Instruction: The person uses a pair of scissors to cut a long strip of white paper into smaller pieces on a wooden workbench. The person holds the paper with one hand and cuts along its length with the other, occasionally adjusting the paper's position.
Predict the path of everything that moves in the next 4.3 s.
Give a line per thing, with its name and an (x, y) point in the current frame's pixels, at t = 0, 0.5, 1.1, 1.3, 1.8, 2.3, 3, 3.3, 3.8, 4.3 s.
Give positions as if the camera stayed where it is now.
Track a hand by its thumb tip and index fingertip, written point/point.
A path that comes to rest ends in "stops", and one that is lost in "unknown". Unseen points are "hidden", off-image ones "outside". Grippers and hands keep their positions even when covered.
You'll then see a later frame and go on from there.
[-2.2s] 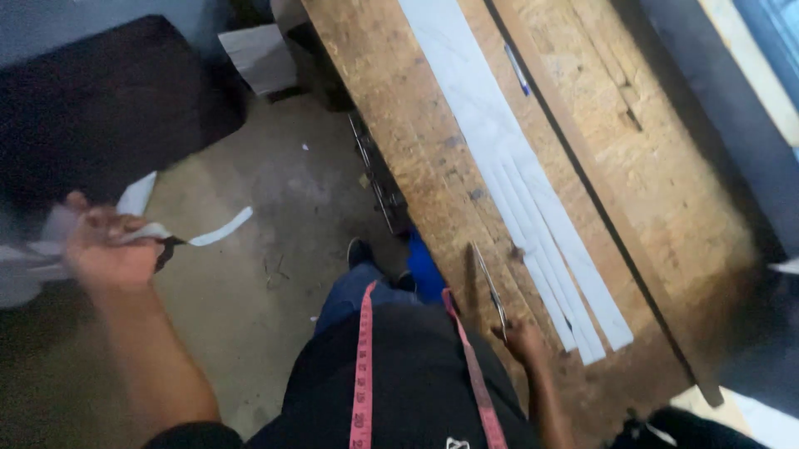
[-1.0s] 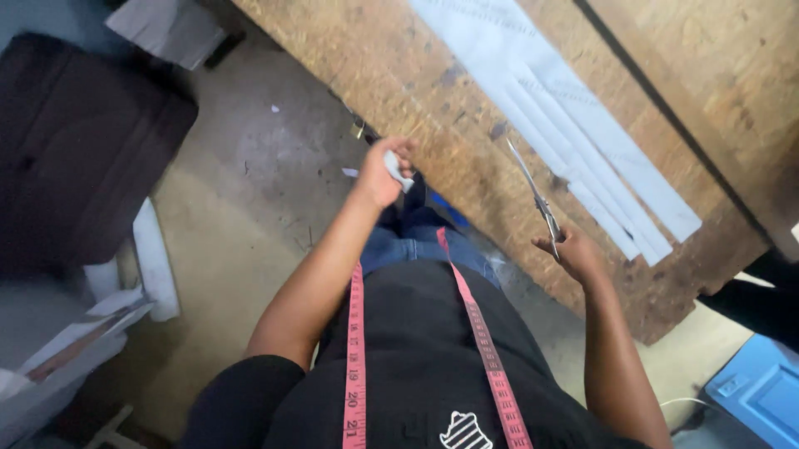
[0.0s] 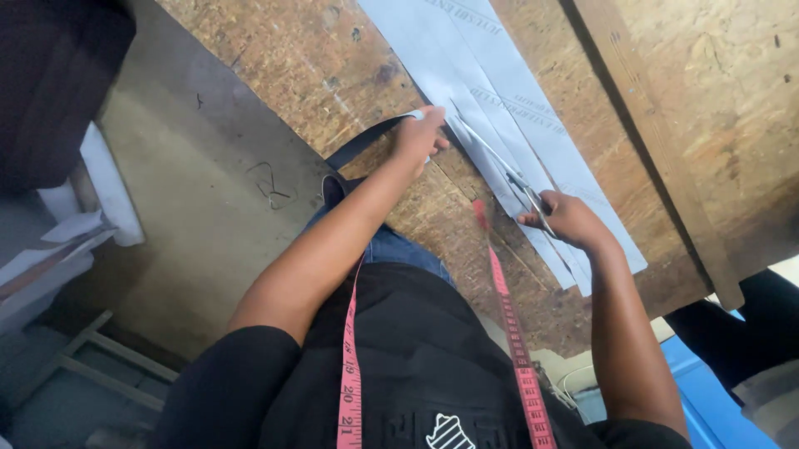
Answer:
metal tailor's scissors: (512, 176) (483, 149) (475, 142) (474, 142) (467, 125) (462, 121) (446, 95) (430, 71) (431, 70) (414, 48)
long white printed paper sheet: (499, 115) (477, 104) (467, 98) (465, 97) (462, 90) (448, 84) (446, 67) (442, 55) (445, 52) (439, 39)
narrow white strip with black backing: (390, 122) (380, 123) (376, 121) (375, 123) (372, 125) stops
left hand: (442, 110)/(444, 112) (439, 111)/(439, 119) (438, 112)/(434, 122) (437, 112)/(434, 124) (441, 116)/(436, 125) (437, 115)/(434, 125) (436, 116)/(436, 124) (434, 118)/(436, 125) (432, 122)/(438, 120) (431, 124)/(437, 121)
right hand: (519, 216)/(536, 215) (488, 191)/(502, 189) (479, 184)/(498, 187) (477, 184)/(497, 190) (464, 163)/(484, 165) (459, 159)/(479, 163) (442, 136)/(466, 142) (424, 114)/(451, 120) (424, 110)/(450, 115) (414, 90)/(438, 97)

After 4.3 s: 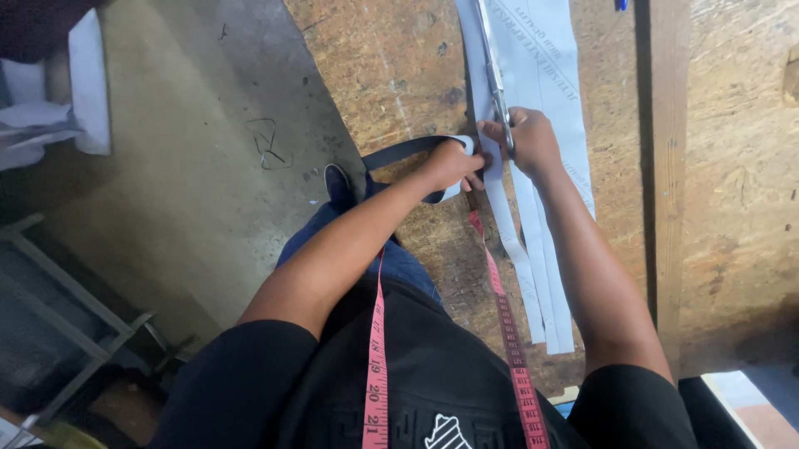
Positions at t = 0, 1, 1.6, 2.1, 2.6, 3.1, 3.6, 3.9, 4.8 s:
metal tailor's scissors: (496, 85) (483, 21) outside outside outside outside outside outside outside
long white printed paper sheet: (543, 97) (532, 40) (530, 8) outside outside outside outside outside outside
narrow white strip with black backing: (422, 143) (422, 145) (422, 141) (423, 144) (421, 143) (425, 143) (395, 49) outside (397, 4)
left hand: (482, 160)/(486, 158) (491, 158)/(490, 156) (491, 158)/(485, 163) (491, 158)/(482, 164) (487, 161)/(483, 169) (487, 157)/(484, 164) (450, 32)/(435, 61) outside outside
right hand: (480, 124)/(500, 139) (463, 66)/(490, 80) (455, 36)/(482, 53) (450, 21)/(480, 38) outside/(464, 3) outside/(467, 4) outside/(476, 3) outside/(479, 4) outside

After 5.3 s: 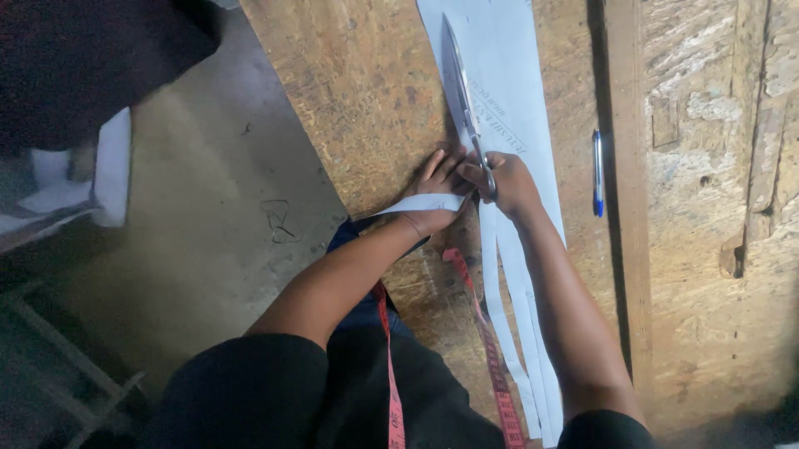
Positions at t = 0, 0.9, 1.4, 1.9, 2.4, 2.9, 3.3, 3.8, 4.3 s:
metal tailor's scissors: (472, 127) (460, 95) (454, 75) (448, 43) (443, 15) outside outside outside outside
long white printed paper sheet: (509, 140) (508, 121) (511, 114) (517, 108) (511, 82) (508, 67) (508, 61) (465, 90) (461, 87)
right hand: (465, 171)/(470, 173) (448, 141)/(462, 150) (441, 119)/(456, 132) (438, 93)/(452, 103) (430, 65)/(446, 79) (423, 49)/(440, 60) (421, 42)/(439, 54) (416, 20)/(436, 34) outside/(426, 6)

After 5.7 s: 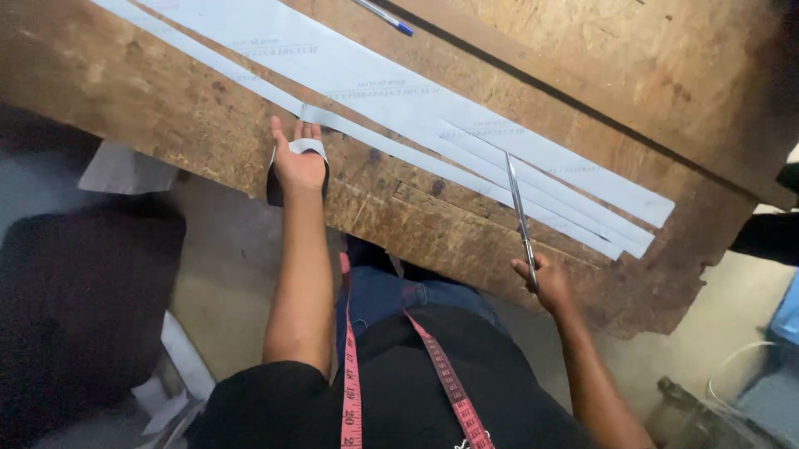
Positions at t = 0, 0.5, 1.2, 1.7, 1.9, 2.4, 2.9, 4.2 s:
metal tailor's scissors: (521, 220) (539, 206) (521, 178) (512, 152) (512, 159) (474, 157) (476, 158) (436, 137)
long white printed paper sheet: (381, 94) (381, 94) (381, 94) (469, 133) (469, 130) (460, 130) (462, 128) (431, 114)
narrow white strip with black backing: (307, 147) (302, 184) (307, 236) (387, 193) stops
narrow white paper strip: (320, 117) (275, 151) (366, 230) (389, 209) stops
left hand: (271, 130)/(272, 118) (240, 147)/(243, 125) (356, 211)/(353, 201) (429, 144)/(422, 148) (432, 145)/(431, 149) (436, 148)/(433, 155) stops
right hand: (509, 262)/(523, 271) (538, 250)/(552, 261) (555, 210)/(558, 202) (536, 178)/(551, 170) (530, 184)/(546, 178) (490, 183)/(505, 178) (491, 182)/(507, 178) (447, 163)/(469, 160)

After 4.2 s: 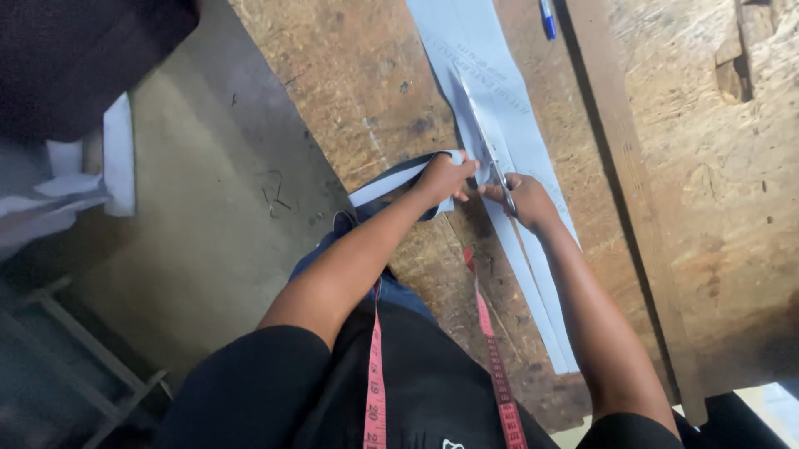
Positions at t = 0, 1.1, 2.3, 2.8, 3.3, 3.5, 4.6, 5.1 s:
metal tailor's scissors: (491, 155) (477, 123) (460, 83) (453, 67) (446, 47) (445, 41) (440, 34) (428, 5)
long white printed paper sheet: (504, 131) (485, 115) (463, 80) (455, 66) (451, 45) (446, 36) outside outside
narrow white strip with black backing: (407, 165) (404, 165) (402, 171) (402, 168) (402, 170) (401, 167) (392, 76) (386, 85)
narrow white paper strip: (390, 183) (389, 183) (388, 185) (388, 183) (388, 184) (388, 182) (347, 103) (336, 103)
left hand: (475, 165)/(471, 174) (468, 169)/(472, 166) (470, 164)/(469, 173) (470, 164)/(465, 165) (471, 166)/(468, 171) (473, 168)/(469, 175) (422, 70)/(433, 38) (432, 75)/(434, 56)
right hand: (480, 188)/(500, 199) (471, 158)/(488, 171) (450, 117)/(470, 126) (442, 103)/(464, 113) (435, 84)/(457, 95) (435, 80)/(457, 91) (437, 79)/(454, 92) (419, 51)/(442, 65)

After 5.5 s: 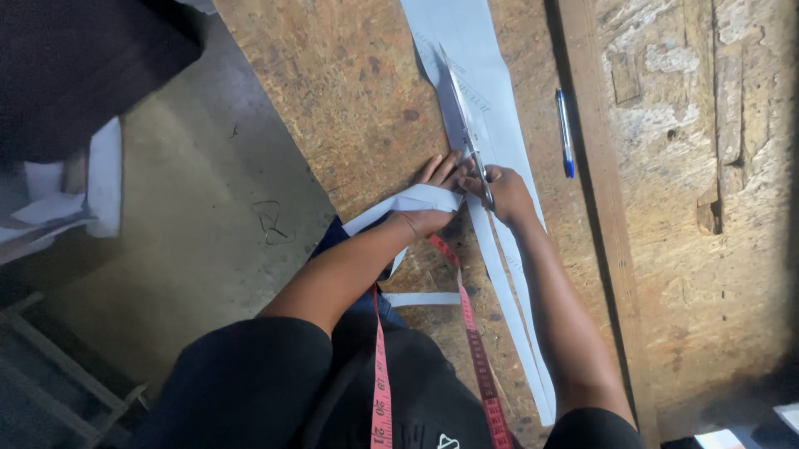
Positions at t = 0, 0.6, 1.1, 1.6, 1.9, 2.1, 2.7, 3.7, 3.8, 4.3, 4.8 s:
metal tailor's scissors: (472, 142) (463, 123) (460, 112) (450, 92) (441, 65) (440, 58) (427, 22) outside outside outside outside
long white printed paper sheet: (492, 137) (487, 129) (478, 109) (475, 99) (473, 82) (473, 76) (463, 47) (462, 101) (462, 105) (459, 100) (457, 96)
left hand: (464, 197)/(467, 181) (465, 204)/(470, 183) (467, 204)/(473, 184) (465, 199)/(477, 179) stops
right hand: (462, 180)/(473, 189) (452, 158)/(467, 168) (449, 149)/(461, 157) (441, 133)/(453, 140) (433, 107)/(448, 116) (432, 103)/(446, 111) (418, 71)/(438, 83) (415, 45)/(429, 56) (411, 33)/(429, 46) (401, 14)/(422, 28) outside

